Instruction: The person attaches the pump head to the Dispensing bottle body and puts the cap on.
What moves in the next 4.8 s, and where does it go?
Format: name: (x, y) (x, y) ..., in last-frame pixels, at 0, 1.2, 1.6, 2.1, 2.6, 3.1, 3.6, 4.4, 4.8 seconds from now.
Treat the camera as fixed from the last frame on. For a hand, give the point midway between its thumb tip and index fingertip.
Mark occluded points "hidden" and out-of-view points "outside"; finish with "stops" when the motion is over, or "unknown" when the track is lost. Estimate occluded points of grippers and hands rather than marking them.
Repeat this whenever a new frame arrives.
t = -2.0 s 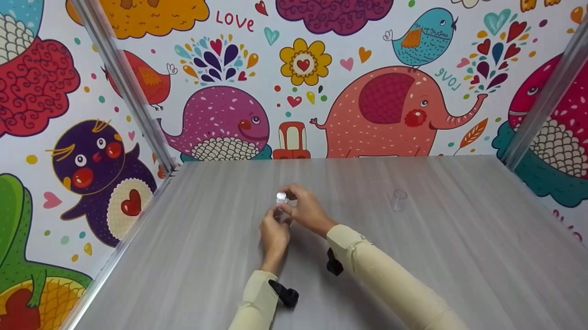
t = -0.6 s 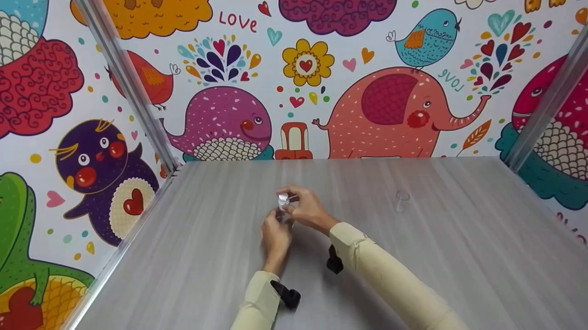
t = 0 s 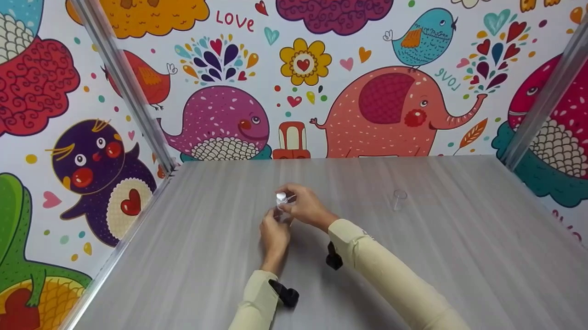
right hand: (277, 205) (278, 205) (279, 205) (278, 204) (281, 203) (291, 204) (299, 207) (314, 213) (320, 213)

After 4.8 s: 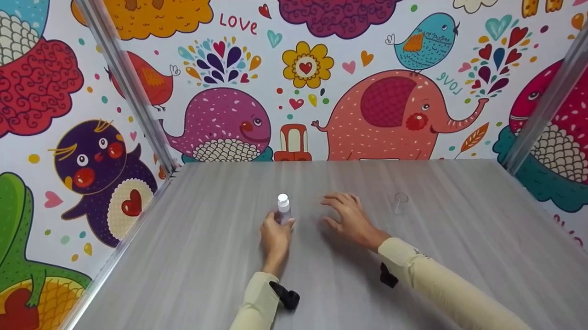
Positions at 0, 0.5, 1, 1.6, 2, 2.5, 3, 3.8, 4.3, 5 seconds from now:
right hand: (321, 216) (334, 217) (348, 214) (357, 215) (366, 212) (377, 208) (384, 204) (400, 190) (402, 191) (399, 201)

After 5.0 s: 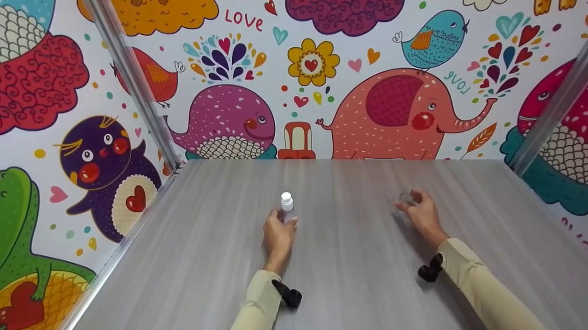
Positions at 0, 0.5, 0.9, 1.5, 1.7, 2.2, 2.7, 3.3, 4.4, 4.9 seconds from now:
clear plastic cap: (405, 202) (404, 201) (404, 201) (405, 200) (404, 199) (403, 198) (399, 198) (397, 199) (383, 199) (373, 201)
right hand: (403, 201) (404, 205) (403, 206) (402, 207) (402, 206) (401, 202) (397, 204) (393, 204) (380, 206) (371, 207)

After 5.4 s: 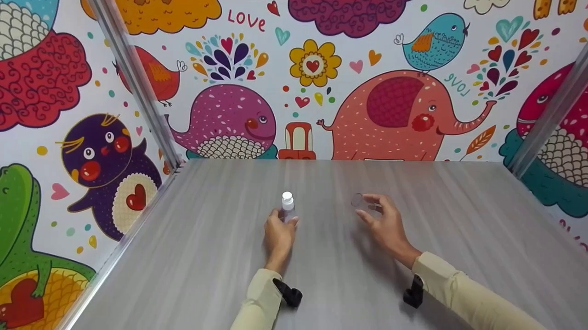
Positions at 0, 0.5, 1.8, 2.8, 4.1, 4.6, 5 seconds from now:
clear plastic cap: (363, 203) (358, 201) (341, 208) (331, 209) (317, 204) (312, 201) (310, 196)
right hand: (359, 210) (355, 209) (338, 215) (328, 215) (315, 207) (311, 204) (307, 198)

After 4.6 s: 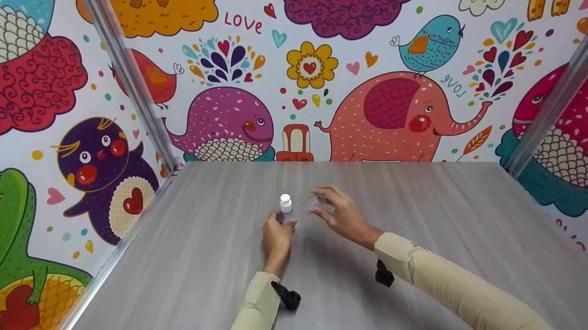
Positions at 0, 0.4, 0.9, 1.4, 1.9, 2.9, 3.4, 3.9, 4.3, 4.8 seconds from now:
clear plastic cap: (311, 203) (308, 198) (302, 188) (292, 187) (290, 191) (287, 197) (286, 201) stops
right hand: (310, 206) (305, 201) (295, 192) (286, 191) (281, 193) (280, 199) (280, 205) stops

